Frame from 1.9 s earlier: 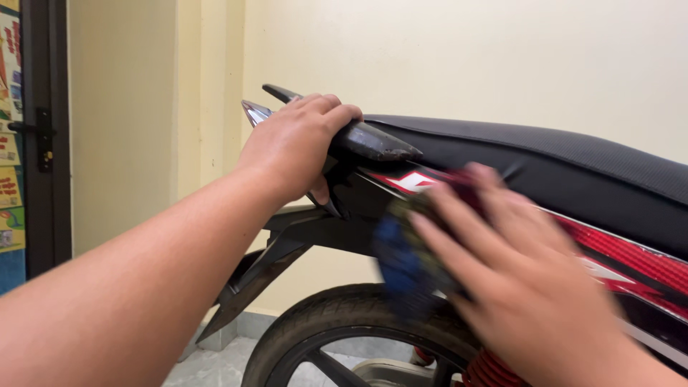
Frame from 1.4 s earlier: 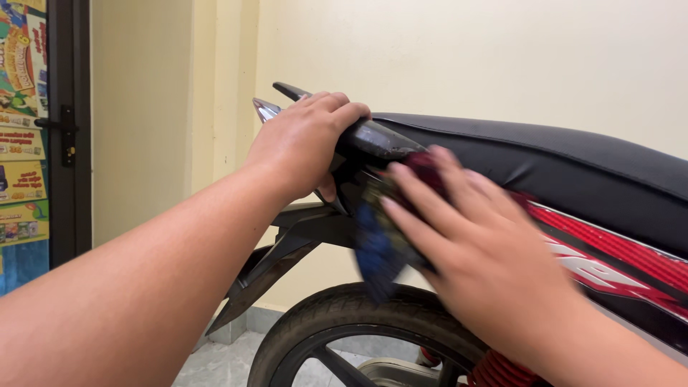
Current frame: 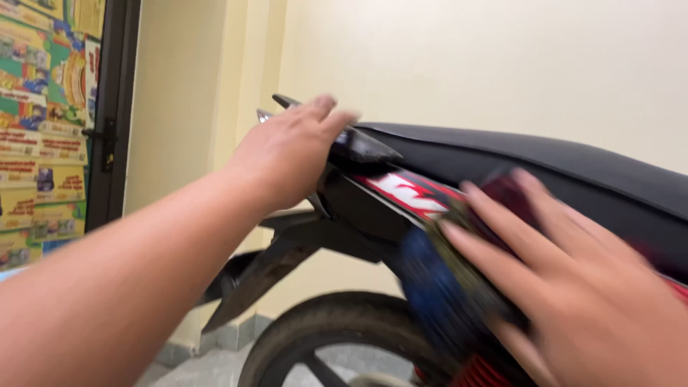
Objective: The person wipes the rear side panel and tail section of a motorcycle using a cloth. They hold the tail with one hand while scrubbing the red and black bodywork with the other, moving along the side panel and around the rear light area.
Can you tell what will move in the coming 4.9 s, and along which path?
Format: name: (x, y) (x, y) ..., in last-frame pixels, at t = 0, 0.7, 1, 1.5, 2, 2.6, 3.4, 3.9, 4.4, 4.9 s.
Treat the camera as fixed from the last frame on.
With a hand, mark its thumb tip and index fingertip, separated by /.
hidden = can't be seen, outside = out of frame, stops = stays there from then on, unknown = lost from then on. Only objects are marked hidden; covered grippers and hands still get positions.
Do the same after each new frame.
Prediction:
dark red and blue patterned cloth: (468, 258) (570, 232) (604, 243) (540, 206) (512, 204) (475, 209) (581, 203) (489, 189) (447, 179) (481, 184)
left hand: (300, 151)/(354, 115) (657, 248)/(543, 193) (683, 268)/(564, 196) (585, 222)/(504, 170) (547, 213)/(470, 177) (507, 227)/(428, 205) (614, 227)/(573, 172) (522, 196)/(457, 162) (476, 191)/(411, 170) (516, 196)/(449, 164)
right hand: (493, 321)/(451, 230) outside outside outside outside outside outside outside outside outside

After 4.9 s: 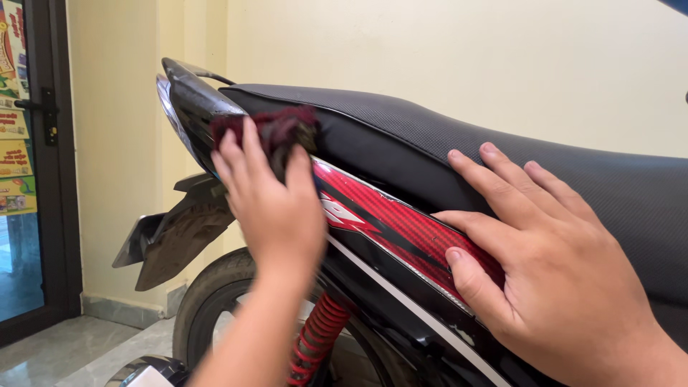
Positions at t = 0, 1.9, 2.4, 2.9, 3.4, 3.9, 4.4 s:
dark red and blue patterned cloth: (271, 140) (268, 152) (282, 150) (290, 169) (320, 186) (341, 213) (331, 252)
left hand: (295, 150)/(247, 123) (290, 162)/(239, 140) (308, 165)/(253, 142) (320, 188)/(260, 164) (348, 207)/(285, 170) (377, 240)/(307, 203) (373, 280)/(295, 255)

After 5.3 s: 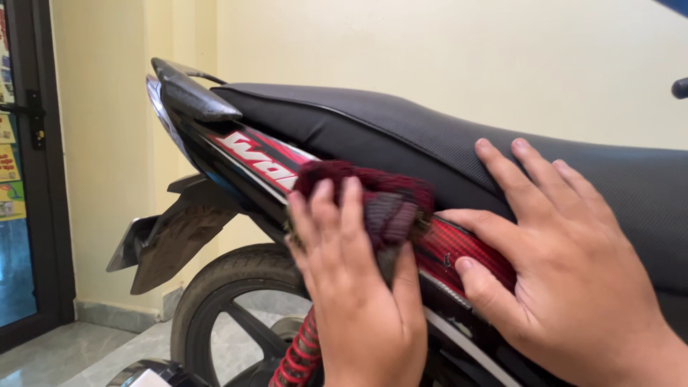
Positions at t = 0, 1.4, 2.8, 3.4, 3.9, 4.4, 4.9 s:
dark red and blue patterned cloth: (368, 210) (365, 209) (268, 157) (256, 148) (252, 173) (285, 200) (362, 197)
left hand: (407, 245)/(352, 182) (391, 237)/(345, 181) (286, 177)/(234, 146) (278, 157)/(226, 134) (273, 190)/(215, 176) (315, 221)/(250, 200) (395, 233)/(353, 170)

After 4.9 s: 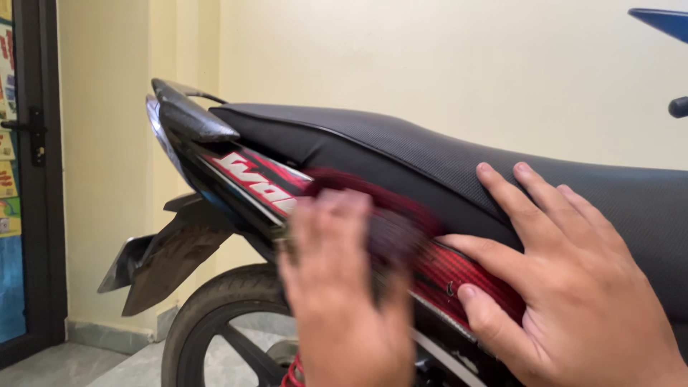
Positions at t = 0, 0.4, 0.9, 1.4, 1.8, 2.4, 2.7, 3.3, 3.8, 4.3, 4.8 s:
dark red and blue patterned cloth: (371, 224) (318, 216) (311, 251) (334, 246) (352, 225) (330, 208) (324, 257) (243, 177) (252, 164) (270, 165) (269, 201)
left hand: (405, 261)/(361, 196) (345, 236)/(282, 201) (346, 279)/(277, 252) (368, 270)/(296, 230) (387, 271)/(340, 205) (341, 234)/(297, 181) (358, 285)/(287, 248) (259, 194)/(210, 177) (267, 177)/(226, 146) (279, 182)/(259, 145) (291, 225)/(240, 190)

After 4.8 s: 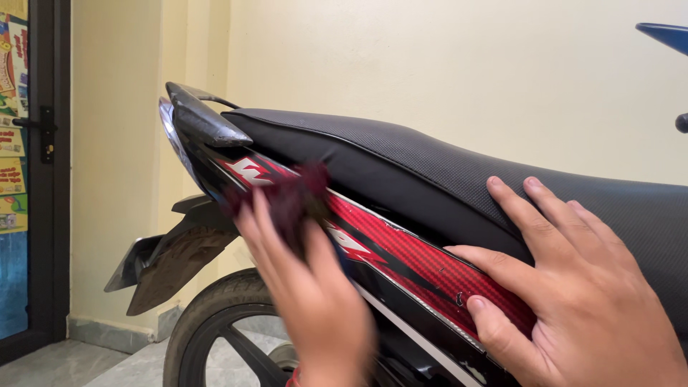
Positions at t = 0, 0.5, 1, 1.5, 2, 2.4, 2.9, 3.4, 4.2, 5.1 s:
dark red and blue patterned cloth: (288, 206) (291, 243) (321, 254) (351, 236) (391, 244) (357, 211) (373, 276) (350, 283) (354, 211) (296, 234)
left hand: (309, 230)/(260, 195) (317, 267)/(260, 249) (354, 283)/(289, 260) (383, 269)/(321, 224) (431, 284)/(363, 227) (378, 244)/(340, 192) (411, 309)/(339, 261) (389, 307)/(314, 277) (375, 239)/(331, 188) (329, 259)/(270, 234)

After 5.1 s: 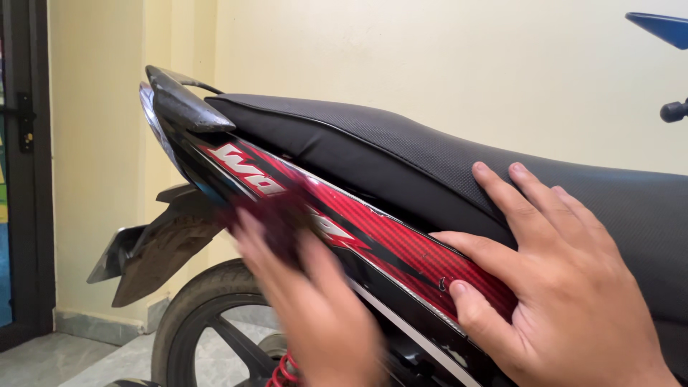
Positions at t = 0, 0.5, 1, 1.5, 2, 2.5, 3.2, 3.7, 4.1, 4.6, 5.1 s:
dark red and blue patterned cloth: (274, 220) (304, 223) (365, 251) (337, 237) (354, 237) (348, 220) (275, 160) (281, 223) (241, 196) (289, 197) (324, 189)
left hand: (308, 246)/(247, 220) (338, 251)/(271, 219) (413, 284)/(334, 230) (387, 267)/(295, 215) (395, 282)/(317, 198) (399, 260)/(298, 176) (311, 173)/(256, 145) (318, 232)/(249, 211) (265, 201)/(216, 191) (319, 213)/(262, 180) (356, 208)/(300, 167)

